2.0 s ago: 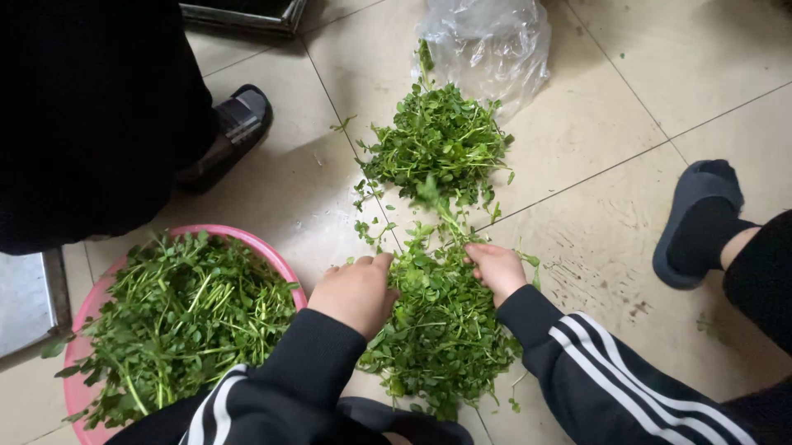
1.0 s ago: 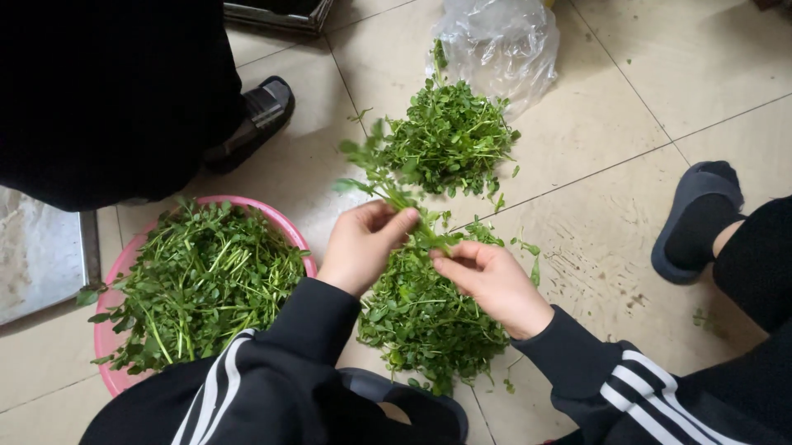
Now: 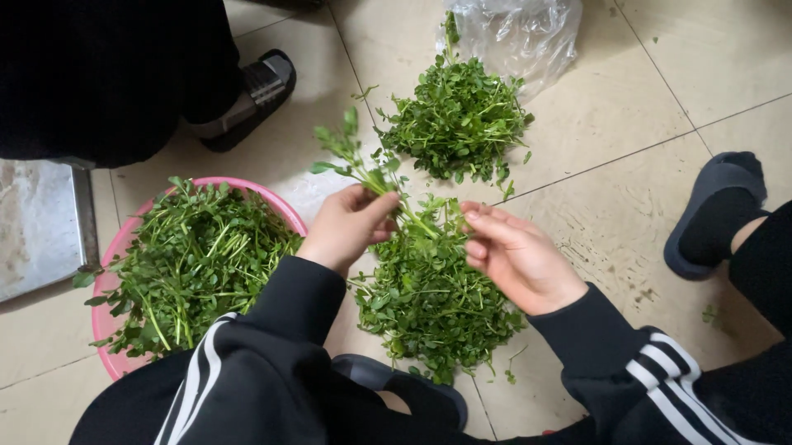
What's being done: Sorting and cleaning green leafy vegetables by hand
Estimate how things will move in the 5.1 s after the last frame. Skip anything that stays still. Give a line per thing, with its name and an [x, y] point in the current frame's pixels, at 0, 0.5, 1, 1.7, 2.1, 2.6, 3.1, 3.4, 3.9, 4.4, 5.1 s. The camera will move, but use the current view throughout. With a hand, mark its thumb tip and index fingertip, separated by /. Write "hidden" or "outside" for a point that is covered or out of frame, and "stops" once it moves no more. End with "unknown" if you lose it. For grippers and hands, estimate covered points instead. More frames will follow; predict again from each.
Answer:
long leafy green sprig: [377, 185] [424, 215] [415, 210] [398, 196] [191, 192] hidden hidden hidden hidden hidden hidden
small green sprig: hidden hidden hidden hidden hidden hidden hidden hidden [407, 159] [383, 139] [373, 145]
left hand: [397, 193]/[392, 201] [435, 222]/[433, 237] [441, 233]/[434, 237] [438, 214]/[423, 214] [205, 202]/[211, 192] [290, 192]/[295, 170] [370, 191]/[378, 189] [386, 180]/[392, 181] [385, 155]/[385, 157] [385, 143]/[387, 147] [384, 151]/[384, 154]
right hand: [474, 214]/[461, 206] [467, 213]/[448, 214] [448, 222]/[449, 205] [466, 214]/[464, 214] [441, 307]/[437, 273] [459, 256]/[460, 249] [534, 149]/[537, 144] [503, 164]/[501, 163] [413, 176]/[410, 180] [408, 175]/[400, 178] [404, 159]/[394, 164]

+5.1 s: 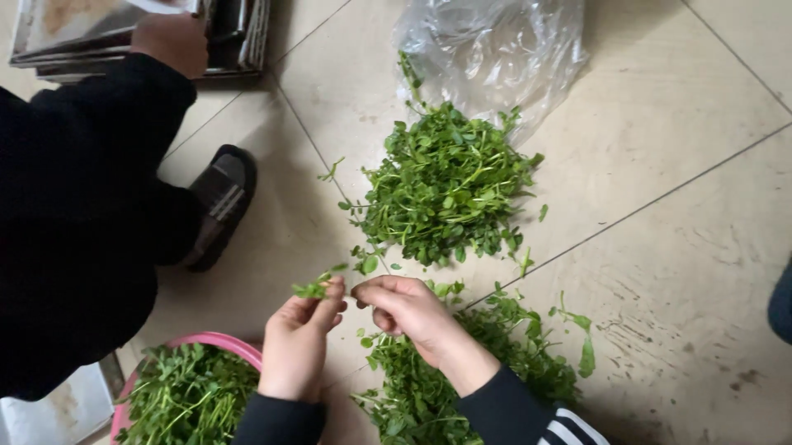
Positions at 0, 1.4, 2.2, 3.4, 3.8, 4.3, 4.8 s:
small green sprig: [324, 284] [279, 366] [319, 273] hidden hidden hidden hidden
bushy leafy green sprig: hidden hidden [459, 183] [406, 340] [389, 359] [360, 335] [402, 342]
left hand: [336, 292]/[343, 284] [303, 382]/[307, 351] [352, 290]/[354, 275] [437, 411]/[441, 382] [423, 418]/[431, 418] [389, 402]/[398, 383] [418, 415]/[415, 411]
right hand: [365, 293]/[355, 300] [507, 216]/[517, 205] [474, 200]/[476, 191] outside/[479, 410] outside outside/[476, 423] outside/[451, 426]

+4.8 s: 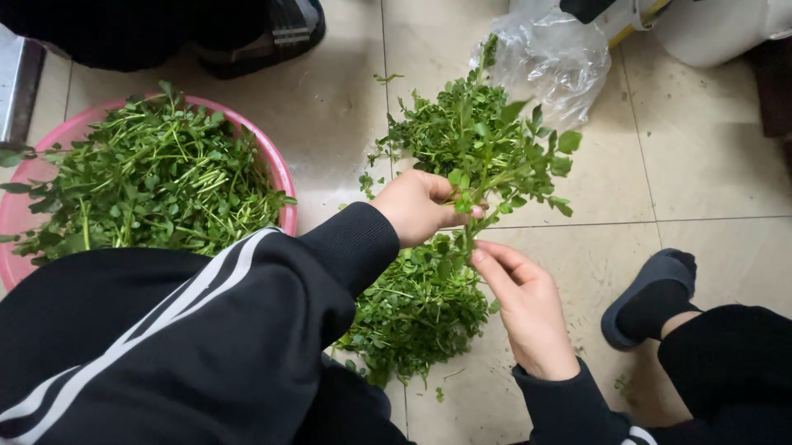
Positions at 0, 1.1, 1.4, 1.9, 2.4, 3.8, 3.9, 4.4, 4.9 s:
bushy leafy green sprig: [501, 167] [475, 163] [484, 170] [486, 177] [483, 174] [219, 111] [206, 142] hidden hidden
left hand: [474, 219]/[461, 223] [460, 216]/[444, 228] [466, 231]/[439, 241] [461, 236]/[434, 242] [464, 238]/[437, 242] [209, 172]/[171, 159] [211, 169]/[147, 172] [408, 213]/[394, 175] [402, 181]/[402, 168]
right hand: [480, 262]/[472, 246] [511, 236]/[488, 241] [486, 251]/[480, 257] [477, 254]/[466, 263] [481, 249]/[470, 252] [435, 311]/[425, 295] [427, 304]/[439, 320] [463, 254]/[467, 262] [509, 167]/[510, 162]

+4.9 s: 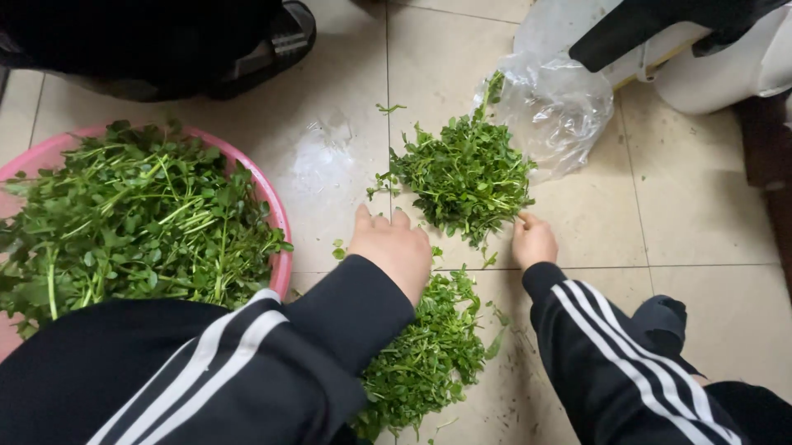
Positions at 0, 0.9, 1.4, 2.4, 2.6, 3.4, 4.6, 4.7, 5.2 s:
short leafy green sprig: [505, 215] [225, 175] hidden hidden hidden hidden hidden hidden hidden
thin sprig with light green leaves: hidden hidden hidden [491, 214] [500, 226] [539, 313] [484, 280] [494, 299] [490, 304]
left hand: [406, 263]/[406, 244] [498, 341]/[513, 330] [433, 298]/[431, 303] [458, 328]/[441, 321] [458, 323]/[437, 324] [450, 231]/[450, 265] [469, 315]/[467, 295] [478, 336]/[470, 313] [486, 334]/[469, 304]
right hand: [516, 224]/[518, 216] [305, 247]/[293, 224] [447, 258]/[450, 252] [502, 232]/[494, 242] [510, 247]/[503, 250] [538, 342]/[536, 341] [499, 380]/[499, 364] [505, 376]/[500, 361] [489, 360]/[475, 345]

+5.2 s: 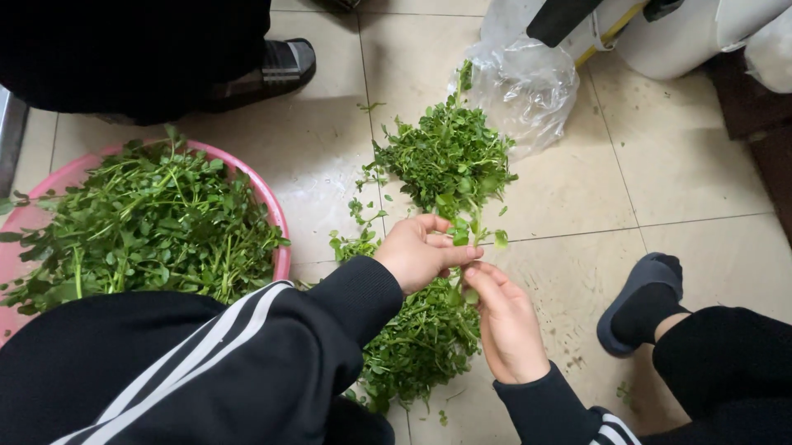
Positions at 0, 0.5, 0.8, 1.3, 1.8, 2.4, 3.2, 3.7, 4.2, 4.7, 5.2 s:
thin sprig with light green leaves: [470, 229] [468, 226] [470, 234] [477, 236] [480, 245] [463, 263] [360, 226] [315, 258] [333, 241] [344, 293] [61, 200]
left hand: [470, 253]/[454, 236] [457, 252]/[449, 228] [456, 269]/[450, 238] [454, 268]/[452, 252] [448, 270]/[448, 255] [427, 267]/[399, 228] [377, 246]/[379, 252] [336, 282]/[346, 283] [344, 263]/[361, 258] [344, 325]/[356, 323] [82, 260]/[54, 227]
right hand: [476, 275]/[463, 267] [463, 285]/[471, 255] [479, 267]/[478, 257] [523, 257]/[517, 251] [481, 259]/[471, 235] [443, 268]/[431, 273] [422, 269]/[424, 264] [426, 265]/[422, 259] [374, 292]/[365, 286] [373, 326]/[366, 313] [370, 407]/[390, 399]

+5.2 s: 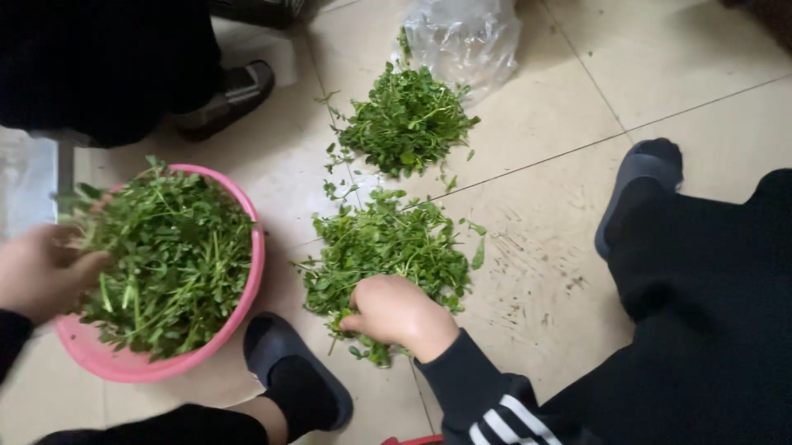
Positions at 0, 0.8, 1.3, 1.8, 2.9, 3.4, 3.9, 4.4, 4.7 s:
long bare green stem: hidden hidden hidden [270, 171] [196, 130] [234, 160] hidden hidden hidden
left hand: [113, 260]/[91, 242] [179, 325]/[187, 258] unknown
right hand: [349, 326]/[371, 320] [403, 231]/[406, 208] [380, 195]/[381, 195] [313, 189]/[313, 173] [292, 209]/[309, 150] [282, 193]/[285, 179] [379, 226]/[393, 192] [440, 190]/[452, 191] [437, 191]/[449, 193]

